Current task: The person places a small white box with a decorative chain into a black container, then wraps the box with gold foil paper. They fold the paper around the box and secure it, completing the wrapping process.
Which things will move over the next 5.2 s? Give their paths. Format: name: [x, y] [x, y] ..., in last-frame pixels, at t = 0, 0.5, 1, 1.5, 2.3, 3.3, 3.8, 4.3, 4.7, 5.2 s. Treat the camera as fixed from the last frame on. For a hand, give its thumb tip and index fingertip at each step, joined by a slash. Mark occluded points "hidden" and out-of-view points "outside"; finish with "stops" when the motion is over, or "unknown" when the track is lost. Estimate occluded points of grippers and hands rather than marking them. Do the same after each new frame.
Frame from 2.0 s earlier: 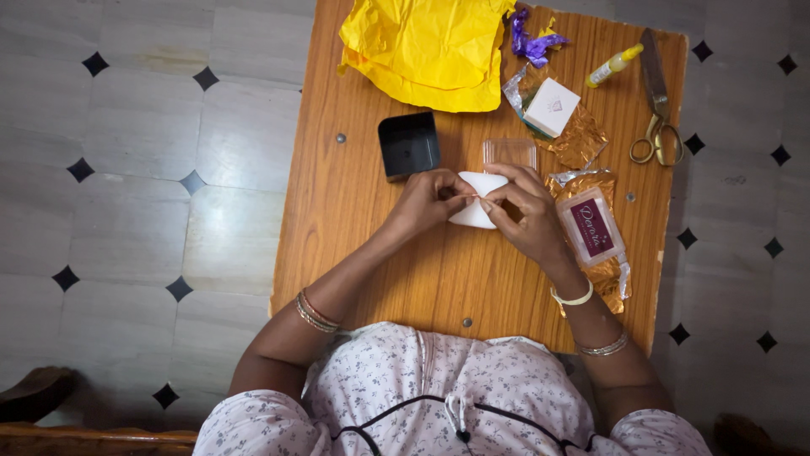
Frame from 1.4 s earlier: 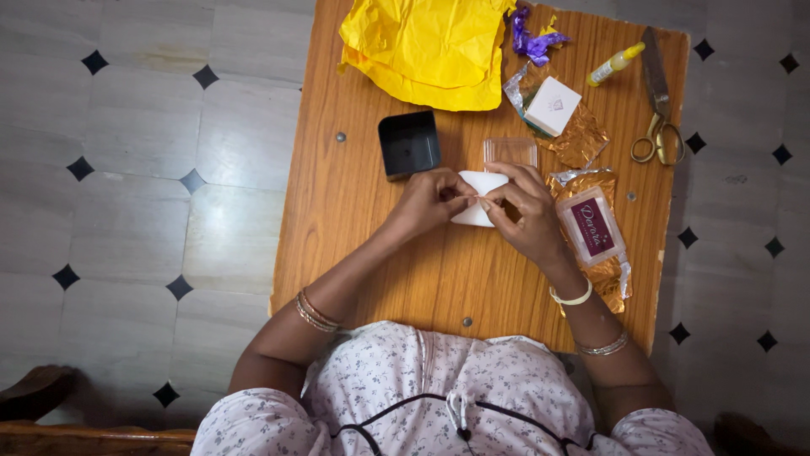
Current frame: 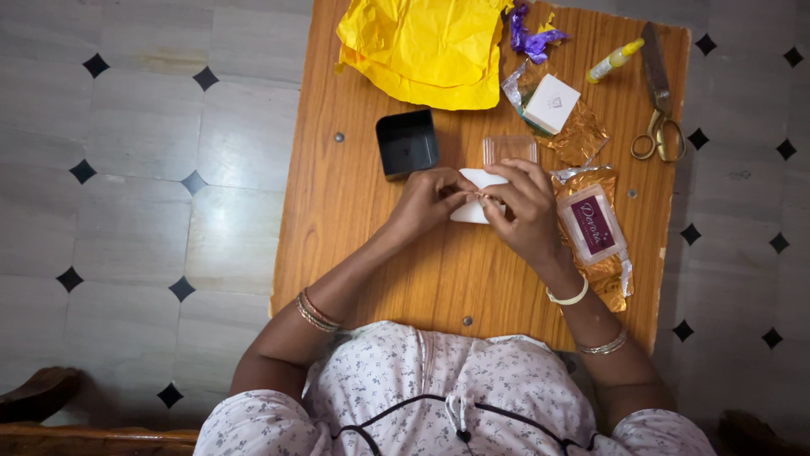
white foam watch cushion: [477, 195] [478, 193] [481, 192] [477, 192] [466, 201] [471, 174] [463, 174] [458, 156] [443, 145] [440, 154]
rose-gold flower bracelet watch: [477, 194] [500, 185] [494, 188] [483, 192] [478, 200] [484, 217] [480, 222] [480, 216] [480, 215] [498, 209]
black square container: [406, 143] [406, 143] [406, 143] [406, 143] [406, 143] [406, 143] [390, 131] [382, 124] [382, 124] [373, 112]
left hand: [471, 195]/[471, 189] [464, 197]/[474, 181] [471, 185]/[478, 157] [467, 190]/[485, 157] [465, 187]/[478, 166] [469, 182]/[464, 155] [461, 166]/[446, 137] [475, 190]/[471, 160] [447, 179]/[464, 149] [410, 145]/[421, 123]
right hand: [488, 198]/[489, 192] [501, 186]/[502, 181] [492, 192]/[491, 185] [488, 198]/[488, 190] [476, 203]/[482, 194] [509, 193]/[510, 187] [508, 212]/[510, 204] [509, 203]/[511, 196] [510, 204]/[510, 197] [532, 197]/[533, 190]

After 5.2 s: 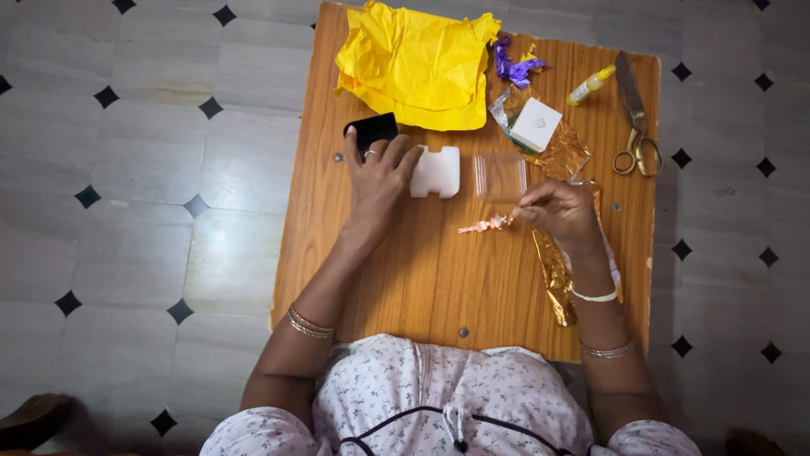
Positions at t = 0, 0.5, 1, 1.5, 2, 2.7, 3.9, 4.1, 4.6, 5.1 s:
rose-gold flower bracelet watch: [491, 223] [505, 214] [494, 222] [491, 222] [476, 195] [481, 149] [472, 121] [469, 115] [510, 158] [550, 142]
left hand: [407, 165]/[417, 145] [492, 232]/[493, 196] [494, 212]/[512, 208] [489, 224]/[502, 218] [475, 203]/[485, 211] [477, 124]/[474, 125] [463, 90]/[488, 91] [458, 86]/[485, 86] [513, 134]/[529, 148] [518, 130]/[539, 149]
right hand: [522, 210]/[523, 204] [527, 208]/[533, 199] [523, 177]/[528, 163] [526, 170]/[526, 164] [502, 191]/[493, 179] [510, 166]/[502, 168] [476, 160]/[468, 143] [489, 165]/[483, 147] [538, 122]/[508, 129] [579, 104]/[558, 93]

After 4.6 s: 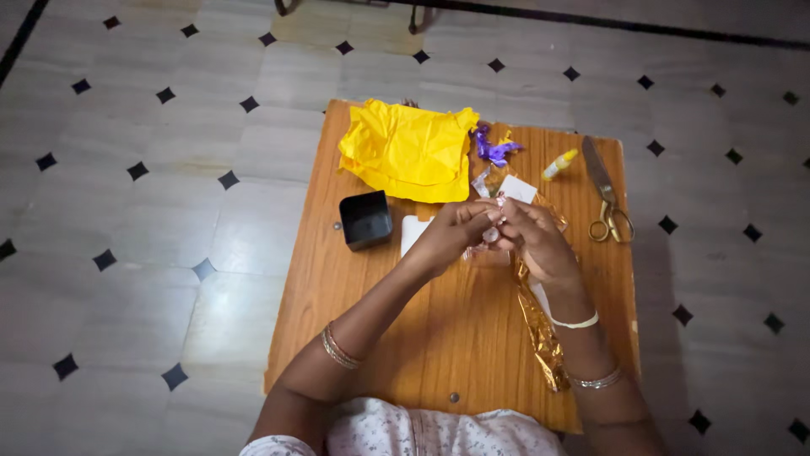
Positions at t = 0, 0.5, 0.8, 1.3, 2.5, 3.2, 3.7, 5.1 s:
rose-gold flower bracelet watch: [492, 232] [524, 218] [531, 217] [532, 216] [525, 216] [530, 220] [512, 195] [494, 236]
left hand: [494, 212]/[508, 224] [497, 208]/[517, 225] [511, 249]/[522, 235] [510, 250]/[522, 239] [504, 249]/[514, 240] [524, 232]/[530, 227] [503, 201]/[507, 202] [488, 186]/[514, 209]
right hand: [513, 202]/[490, 209] [544, 188]/[528, 180] [555, 186]/[540, 180] [555, 184]/[539, 177] [549, 184]/[535, 181] [555, 191]/[542, 183] [575, 169]/[563, 163] [527, 184]/[523, 179]

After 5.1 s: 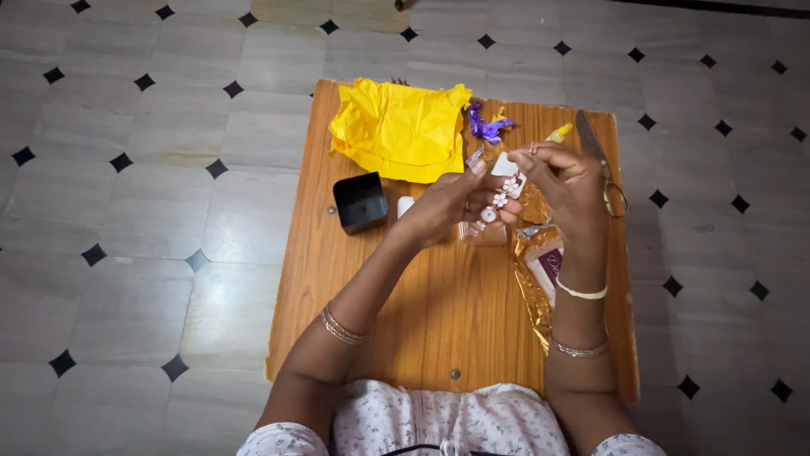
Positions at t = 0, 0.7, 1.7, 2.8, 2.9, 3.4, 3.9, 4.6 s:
rose-gold flower bracelet watch: [489, 214] [490, 214] [491, 220] [497, 218] [495, 215] [499, 211] [501, 206] [516, 198]
left hand: [481, 162]/[507, 186] [499, 179]/[517, 192] [479, 156]/[518, 176] [477, 156]/[521, 169] [478, 157]/[522, 169] [480, 156]/[522, 174] [490, 162]/[518, 175] [503, 174]/[524, 191]
right hand: [521, 159]/[517, 154] [515, 155]/[509, 154] [521, 151]/[511, 151] [525, 144]/[516, 146] [529, 143]/[521, 146] [536, 142]/[527, 143] [537, 136]/[528, 137] [554, 128]/[542, 130]

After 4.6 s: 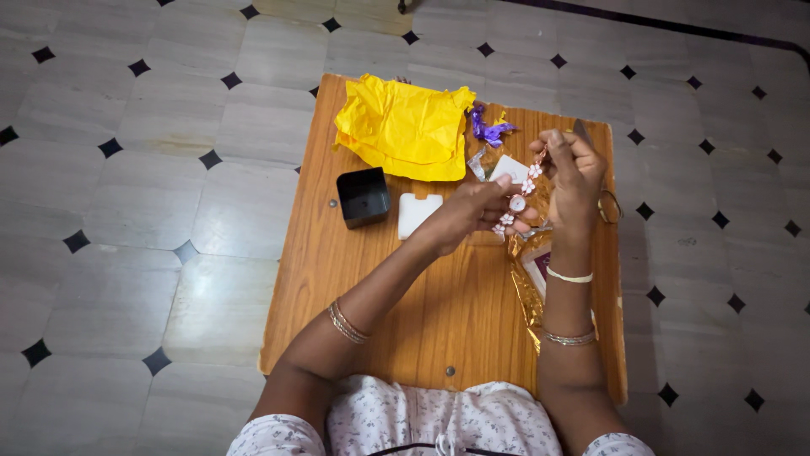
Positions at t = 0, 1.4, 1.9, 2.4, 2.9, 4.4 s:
rose-gold flower bracelet watch: [516, 203] [440, 210] [425, 214] stops
left hand: [505, 178]/[524, 196] [432, 226]/[437, 198] [424, 244]/[418, 235] [422, 245]/[419, 236] [407, 268]/[410, 249] [406, 218]/[399, 204]
right hand: [556, 136]/[544, 138] [460, 181]/[452, 173] [433, 187]/[427, 182] [421, 182]/[416, 176] [446, 206]/[444, 189] [430, 240]/[432, 189]

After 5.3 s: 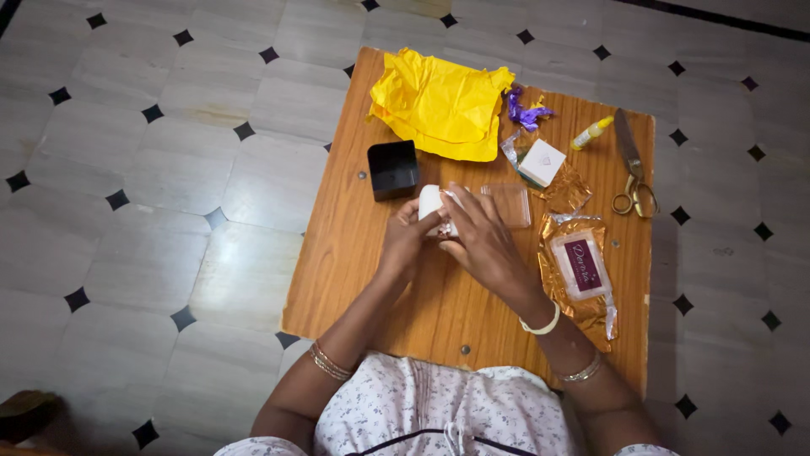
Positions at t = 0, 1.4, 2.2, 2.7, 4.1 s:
white foam watch cushion: [437, 210] [463, 216] [460, 221] [457, 229] [462, 247]
left hand: [442, 212]/[436, 200] [448, 234]/[449, 205] [443, 220]/[438, 209] [440, 218]/[437, 215] [455, 238]/[454, 221]
right hand: [444, 244]/[446, 191] [452, 238]/[464, 183] [446, 240]/[461, 196] [436, 257]/[470, 194] [464, 221]/[459, 210]

